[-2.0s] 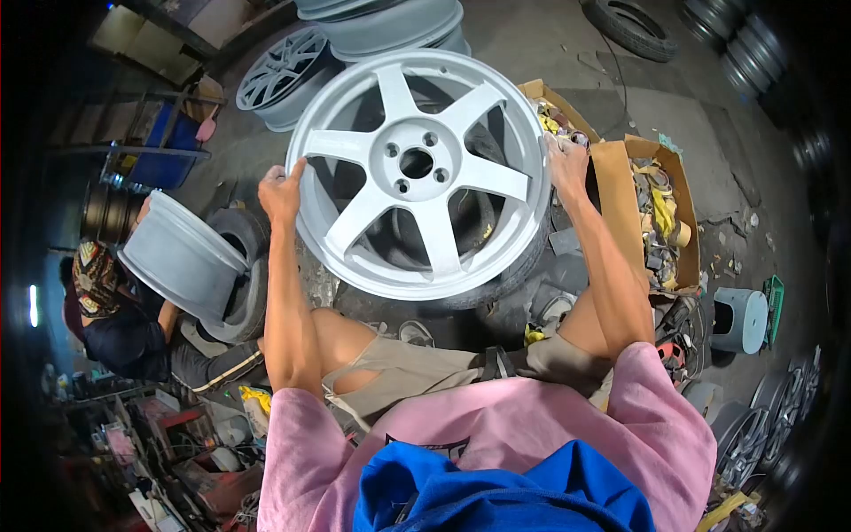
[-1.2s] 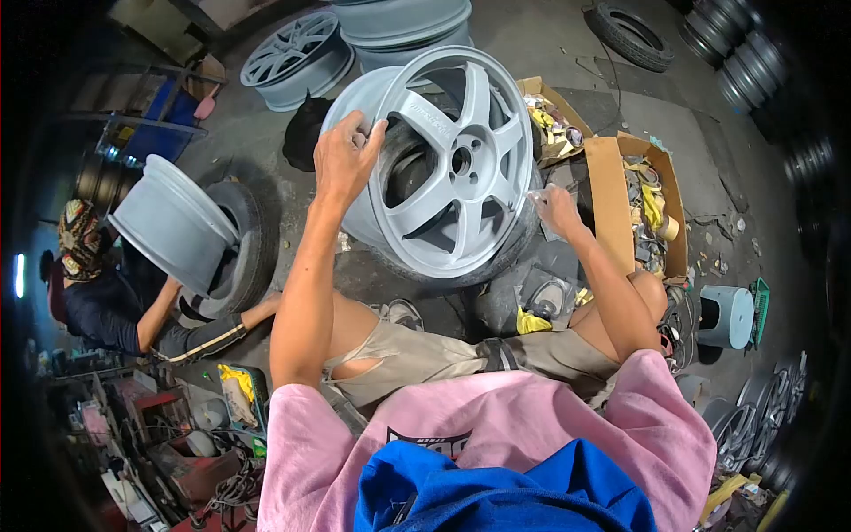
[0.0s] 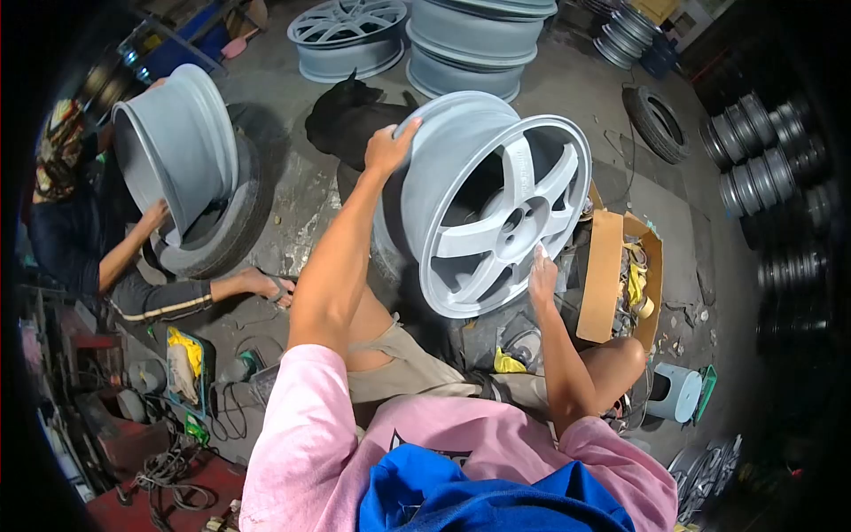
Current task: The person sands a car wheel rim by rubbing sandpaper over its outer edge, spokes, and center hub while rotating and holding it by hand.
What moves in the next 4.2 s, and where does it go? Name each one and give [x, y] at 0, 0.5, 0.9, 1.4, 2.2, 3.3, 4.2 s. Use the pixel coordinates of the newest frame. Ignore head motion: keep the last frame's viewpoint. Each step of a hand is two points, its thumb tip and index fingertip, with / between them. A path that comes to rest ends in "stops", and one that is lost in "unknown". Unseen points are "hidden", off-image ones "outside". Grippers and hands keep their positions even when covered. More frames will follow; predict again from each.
light gray six-spoke wheel rim: [485, 206] [484, 213] [485, 220] [481, 237] [471, 196] [468, 198] [453, 199]
small piece of sandpaper: [540, 250] [528, 275] [542, 273] [580, 172] hidden hidden hidden
left hand: [422, 122]/[403, 137] [471, 139]/[478, 120] [428, 185]/[412, 172] [505, 232]/[465, 232] [467, 354]/[466, 338] [477, 351]/[478, 350] [484, 345]/[492, 326]
right hand: [538, 247]/[531, 263] [530, 275]/[525, 275] [550, 271]/[541, 266] [574, 165]/[574, 152] [508, 111]/[513, 108] [469, 98]/[472, 99] [428, 107]/[429, 105]

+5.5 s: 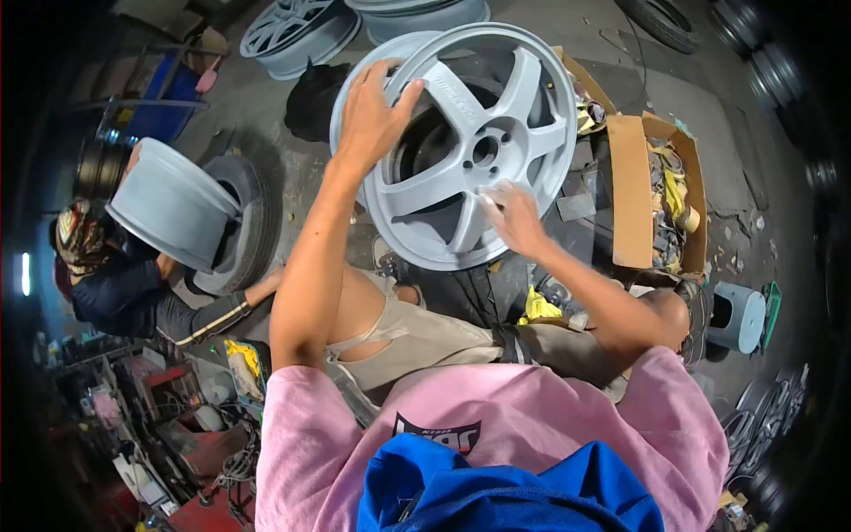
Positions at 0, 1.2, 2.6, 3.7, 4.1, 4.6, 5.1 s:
light gray six-spoke wheel rim: [459, 146] [464, 149] [458, 154] [451, 162] stops
small piece of sandpaper: [488, 198] [502, 199] [537, 186] [528, 165] [481, 202] [531, 158] [532, 159]
left hand: [420, 83]/[400, 62] [417, 82]/[395, 69] [389, 180]/[362, 190] [408, 89]/[385, 81] [397, 102]/[381, 88] [416, 104]/[393, 81] [425, 98]/[397, 69]
right hand: [488, 202]/[486, 193] [502, 212]/[493, 190] [532, 182]/[533, 195] [528, 182]/[522, 165] [475, 202]/[475, 197] [538, 178]/[524, 162] [551, 176]/[527, 159]

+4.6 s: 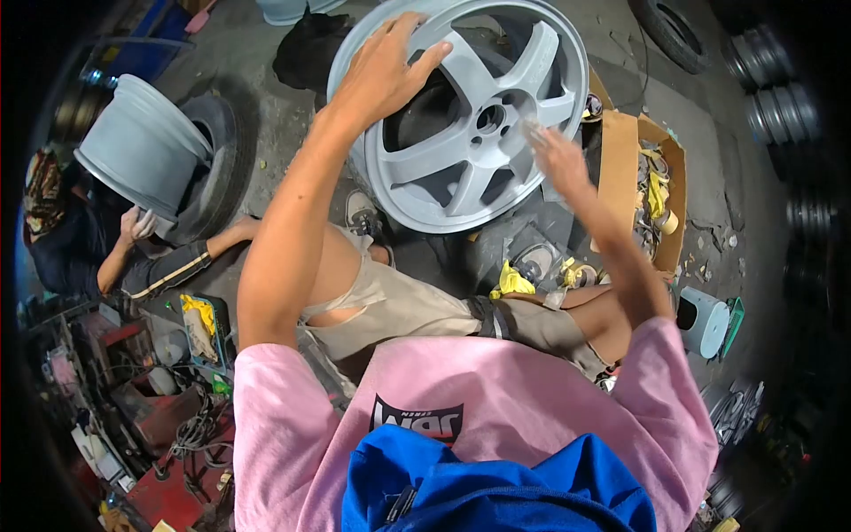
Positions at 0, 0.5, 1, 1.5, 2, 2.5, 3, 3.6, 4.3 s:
light gray six-spoke wheel rim: [465, 113] [468, 113] [464, 112] [472, 111] [483, 109] [478, 107] [481, 109] stops
small piece of sandpaper: [533, 132] [533, 133] [483, 161] [480, 163] [512, 105] [488, 116] [515, 122] [519, 128] [480, 118]
right hand: [537, 152]/[526, 133] [550, 153]/[528, 132] [490, 164]/[485, 163] [482, 162]/[486, 155] [515, 102]/[499, 106] [497, 121]/[487, 114] [521, 148]/[511, 121] [517, 149]/[519, 124] [479, 142]/[481, 115]

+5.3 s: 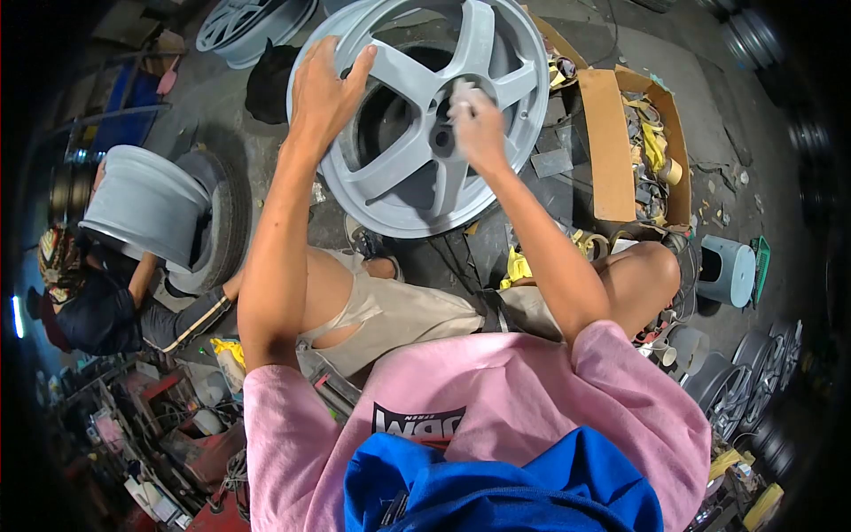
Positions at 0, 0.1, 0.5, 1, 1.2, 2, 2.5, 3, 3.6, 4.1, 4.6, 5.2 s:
light gray six-spoke wheel rim: [425, 113] [426, 111] [429, 113] [427, 112] [425, 114] [426, 115] [426, 113] [421, 114] [419, 110] [403, 102] [404, 113] [389, 127]
small piece of sandpaper: [461, 92] [434, 116] [436, 122] [439, 121] [482, 133] [483, 128] [490, 110] [531, 110] [510, 127] [484, 148] [483, 177] [448, 175]
left hand: [373, 50]/[342, 43] [374, 49]/[343, 43] [373, 49]/[343, 38] [376, 51]/[342, 40] [374, 50]/[337, 39] [372, 49]/[340, 45] [375, 47]/[344, 41] [358, 51]/[329, 40] [347, 169]/[329, 191] [309, 44]/[287, 56] [354, 59]/[331, 45] [339, 75]/[316, 52]
right hand: [459, 105]/[452, 100] [448, 134]/[436, 117] [462, 150]/[443, 119] [454, 151]/[435, 120] [488, 150]/[479, 132] [469, 148]/[462, 129] [502, 137]/[492, 103] [545, 108]/[515, 106] [507, 124]/[501, 133] [481, 144]/[463, 149] [490, 167]/[486, 182] [453, 172]/[449, 164]

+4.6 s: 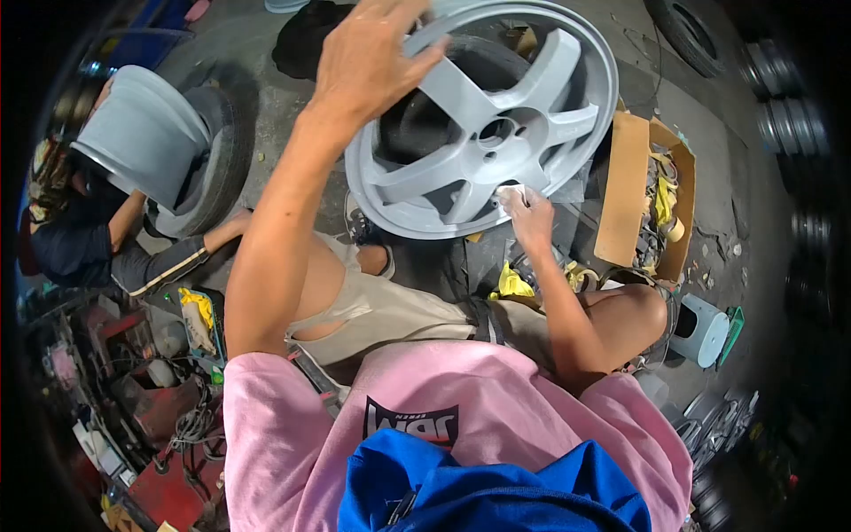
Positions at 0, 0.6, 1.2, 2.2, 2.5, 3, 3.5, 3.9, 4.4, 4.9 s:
light gray six-spoke wheel rim: [479, 120] [462, 130] [464, 132] [481, 130] [478, 128] [480, 130] [475, 127] [474, 127] [478, 123] [480, 122]
small piece of sandpaper: [509, 194] [478, 184] [525, 141] [522, 139] [524, 134] [524, 134] [525, 134] [535, 148] [526, 140] [510, 133]
left hand: [445, 42]/[426, 18] [429, 55]/[408, 19] [425, 51]/[402, 23] [453, 50]/[427, 20] [452, 45]/[425, 17] [459, 46]/[426, 19] [448, 43]/[414, 16] stops
right hand: [519, 187]/[511, 199] [485, 183]/[482, 173] [540, 163]/[525, 137] [520, 142]/[522, 144] [532, 149]/[536, 147] [531, 132]/[516, 130] [534, 155]/[524, 134] [542, 160]/[534, 138] [532, 144]/[515, 145] [525, 152]/[516, 136]

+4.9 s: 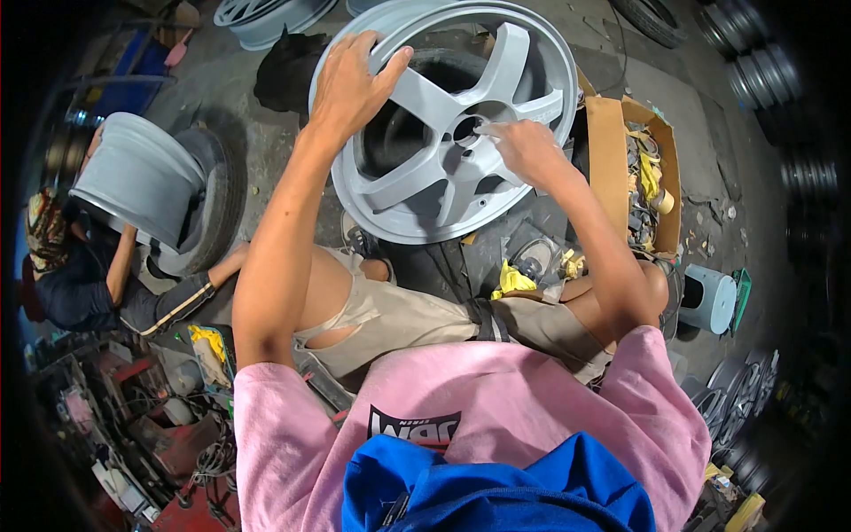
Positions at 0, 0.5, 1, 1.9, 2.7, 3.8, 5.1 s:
small piece of sandpaper: [481, 129] [483, 124] [478, 118] [476, 115] [476, 112] [448, 139] [491, 158]
right hand: [498, 145]/[487, 132] [492, 130]/[485, 129] [485, 122]/[488, 123] [474, 125]/[483, 128] [486, 123]/[481, 118] [459, 155]/[457, 149] [493, 161]/[483, 152]

